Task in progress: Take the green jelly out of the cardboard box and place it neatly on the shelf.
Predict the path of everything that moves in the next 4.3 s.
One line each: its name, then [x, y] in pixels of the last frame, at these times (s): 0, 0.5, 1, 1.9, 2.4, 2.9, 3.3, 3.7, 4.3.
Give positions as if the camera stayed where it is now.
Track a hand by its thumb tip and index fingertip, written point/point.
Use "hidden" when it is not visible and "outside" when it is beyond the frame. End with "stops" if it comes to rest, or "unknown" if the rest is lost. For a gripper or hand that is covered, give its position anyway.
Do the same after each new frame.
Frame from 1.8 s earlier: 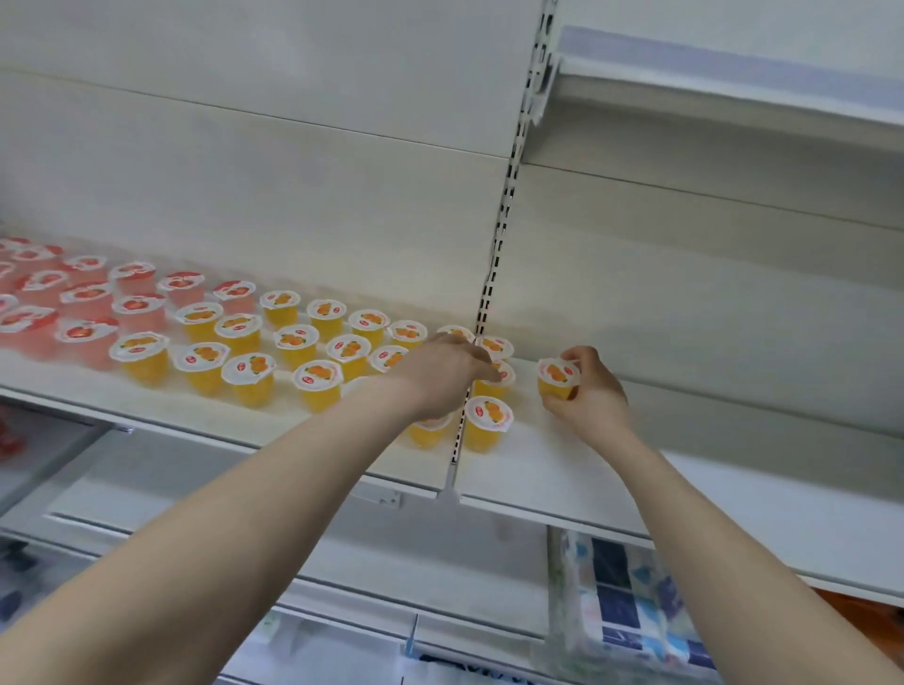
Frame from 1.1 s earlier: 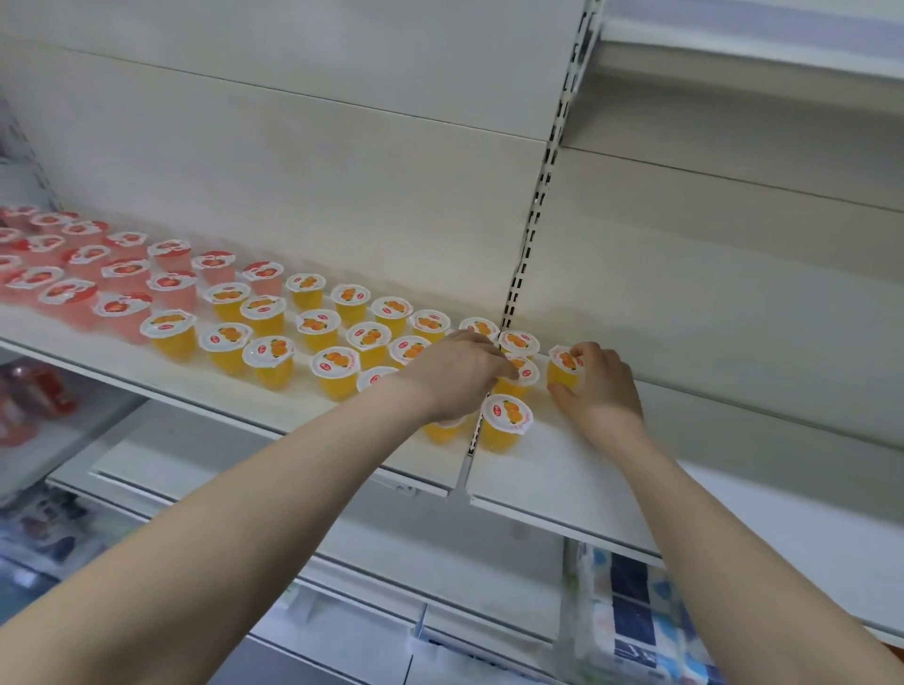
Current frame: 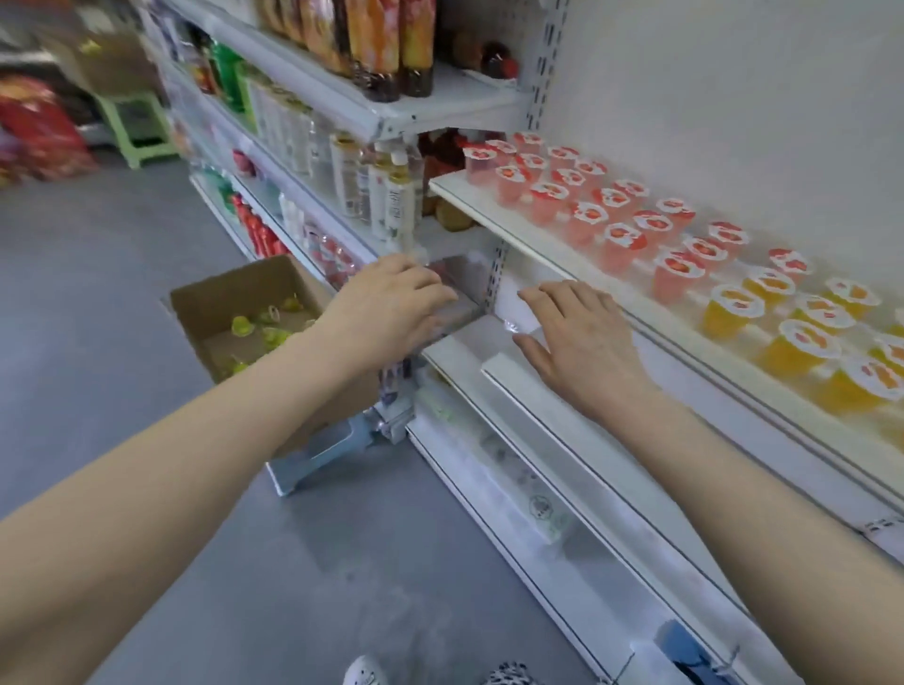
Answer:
yellow jelly cup: hidden [283, 303] [283, 303] [283, 303] hidden hidden hidden [297, 338] [323, 316]
yellow jelly cup: hidden [308, 330] [308, 330] [308, 330] [304, 344] [298, 359] [304, 366] [264, 352] [281, 342]
left hand: [441, 316]/[442, 299] [224, 341]/[225, 326] [237, 373]/[239, 362] [275, 400]/[282, 387] [263, 367]/[267, 355] [277, 349]/[278, 332] [287, 351]/[294, 339] [265, 331]/[251, 327] [265, 336]/[256, 315]
right hand: [523, 335]/[534, 299] [317, 327]/[320, 307] [295, 351]/[289, 338] [298, 338]/[296, 335] [292, 323]/[279, 306] [299, 353]/[297, 339] [310, 354]/[311, 348] [296, 330]/[289, 332] [305, 332]/[320, 308]

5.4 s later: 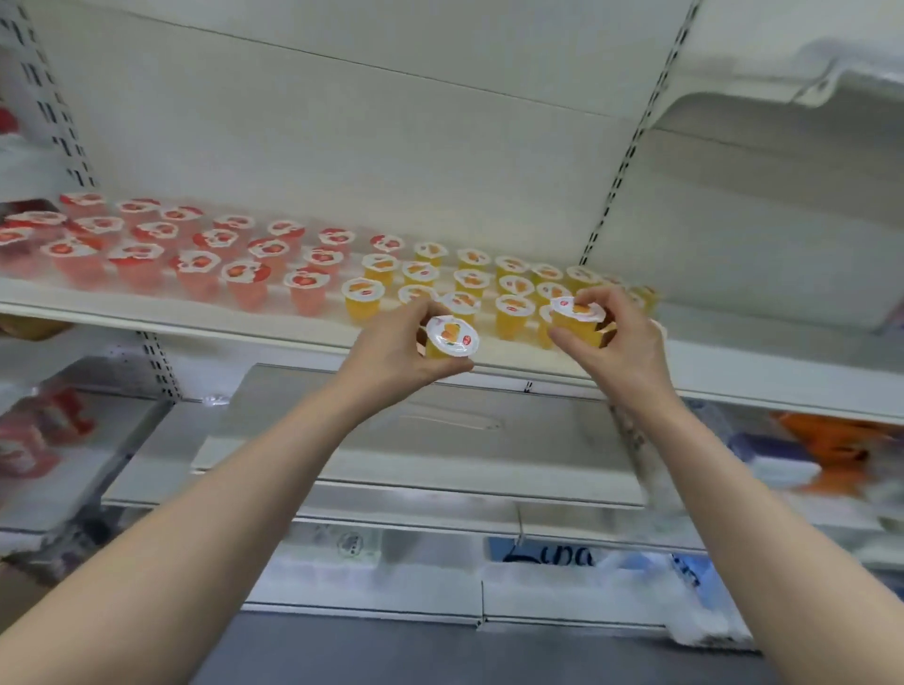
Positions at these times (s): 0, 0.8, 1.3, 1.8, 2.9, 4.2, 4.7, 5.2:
yellow jelly cup: [576, 319] [671, 316] [661, 313] stops
yellow jelly cup: [449, 339] [567, 293] [635, 276] [711, 306] [677, 321] hidden hidden hidden
left hand: [472, 367]/[451, 325] [607, 304]/[574, 274] [671, 286]/[649, 256] [675, 307]/[673, 296] [609, 299]/[605, 280] outside outside outside
right hand: [552, 328]/[575, 307] [659, 323]/[669, 312] [683, 307]/[685, 270] [701, 322]/[722, 292] [679, 305]/[672, 294] outside outside outside

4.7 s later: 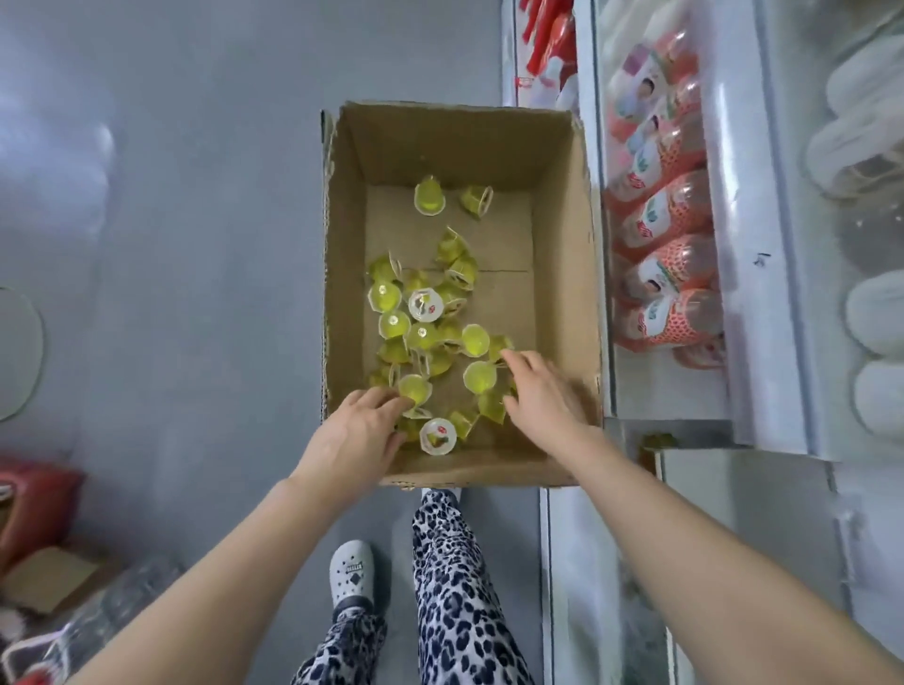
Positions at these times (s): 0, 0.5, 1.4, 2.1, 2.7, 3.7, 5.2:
green jelly cup: [475, 340] [471, 340] [515, 381] outside hidden hidden hidden
green jelly cup: [412, 388] [417, 389] [424, 389] outside hidden hidden hidden
left hand: [402, 434]/[408, 403] [423, 396]/[437, 350] [425, 406]/[423, 364] outside unknown
right hand: [507, 394]/[505, 349] [475, 349]/[474, 322] [500, 393]/[519, 363] unknown

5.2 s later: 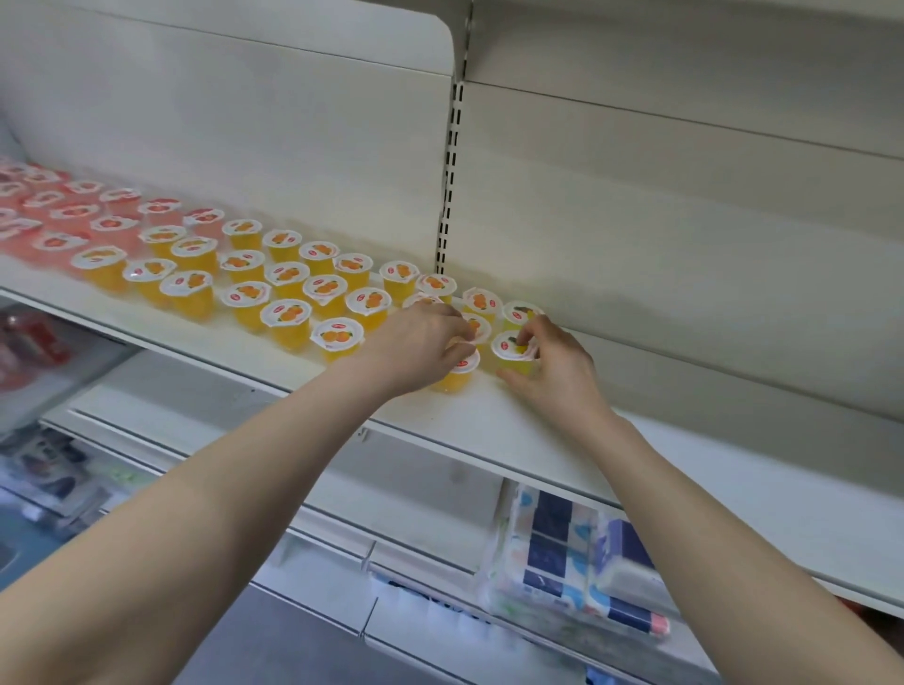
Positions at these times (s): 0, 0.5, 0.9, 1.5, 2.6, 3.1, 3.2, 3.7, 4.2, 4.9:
left hand: [472, 341]/[473, 333] [469, 342]/[471, 326] [321, 314]/[320, 293] outside outside outside outside outside outside outside
right hand: [502, 372]/[522, 347] [507, 369]/[530, 346] [406, 304]/[419, 271] outside outside outside outside outside outside outside

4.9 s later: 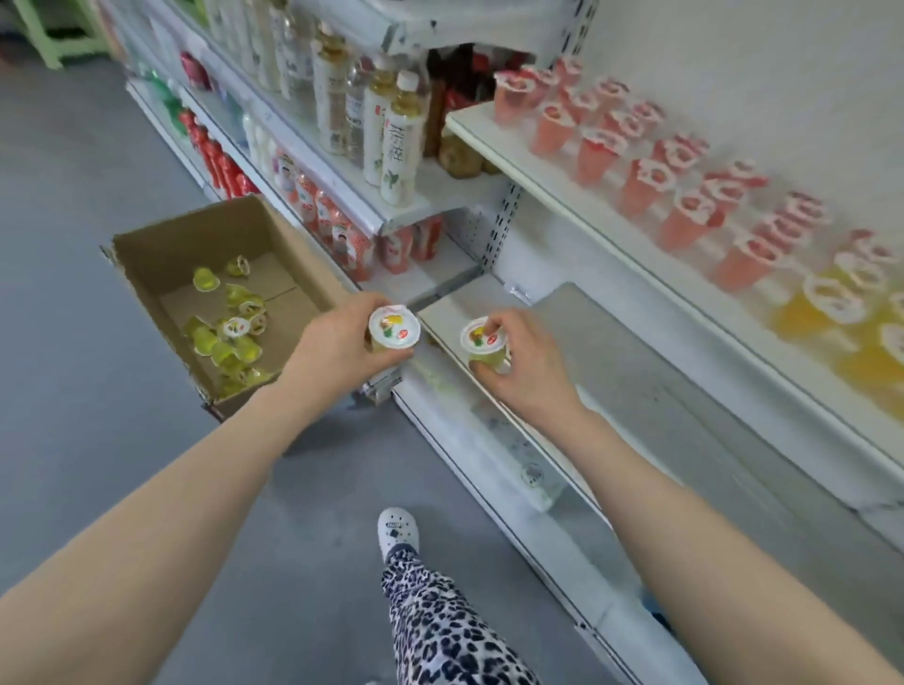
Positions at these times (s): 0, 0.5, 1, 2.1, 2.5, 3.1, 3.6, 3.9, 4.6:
green jelly cup: [484, 342] outside outside outside outside stops
green jelly cup: [393, 329] [713, 459] outside outside outside outside outside outside hidden
left hand: [413, 353]/[393, 313] [743, 516]/[726, 443] outside outside outside outside outside outside outside
right hand: [476, 366]/[488, 335] [858, 543]/outside outside outside outside outside outside outside outside

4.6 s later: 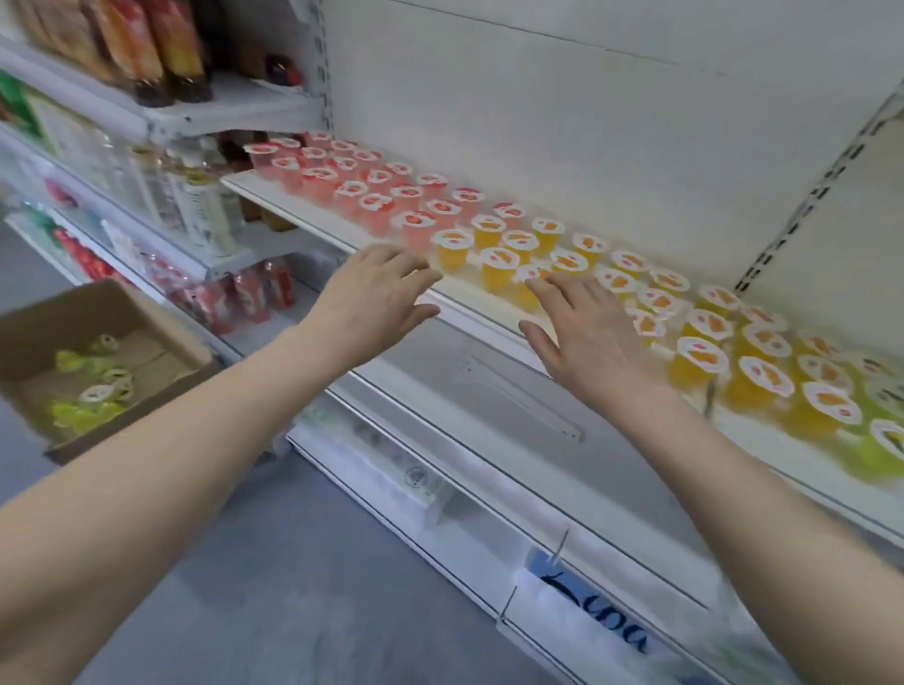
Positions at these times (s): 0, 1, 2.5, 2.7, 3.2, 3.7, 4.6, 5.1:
green jelly cup: hidden [71, 330] [161, 397] [147, 375] [132, 321] [216, 316] [783, 357] outside
green jelly cup: hidden [11, 346] hidden [108, 412] [48, 335] [124, 304] [636, 309] [803, 373]
left hand: [431, 309]/[425, 282] outside [94, 426]/[109, 416] [90, 404]/[92, 395] [60, 329]/[41, 325] [135, 317]/[116, 305] [656, 331]/[637, 296] [840, 401]/[812, 358]
right hand: [529, 320]/[539, 286] [92, 294]/[97, 282] [155, 395]/[149, 384] [138, 375]/[137, 364] [121, 326]/[122, 310] [207, 334]/[217, 303] [743, 365]/[778, 331] outside

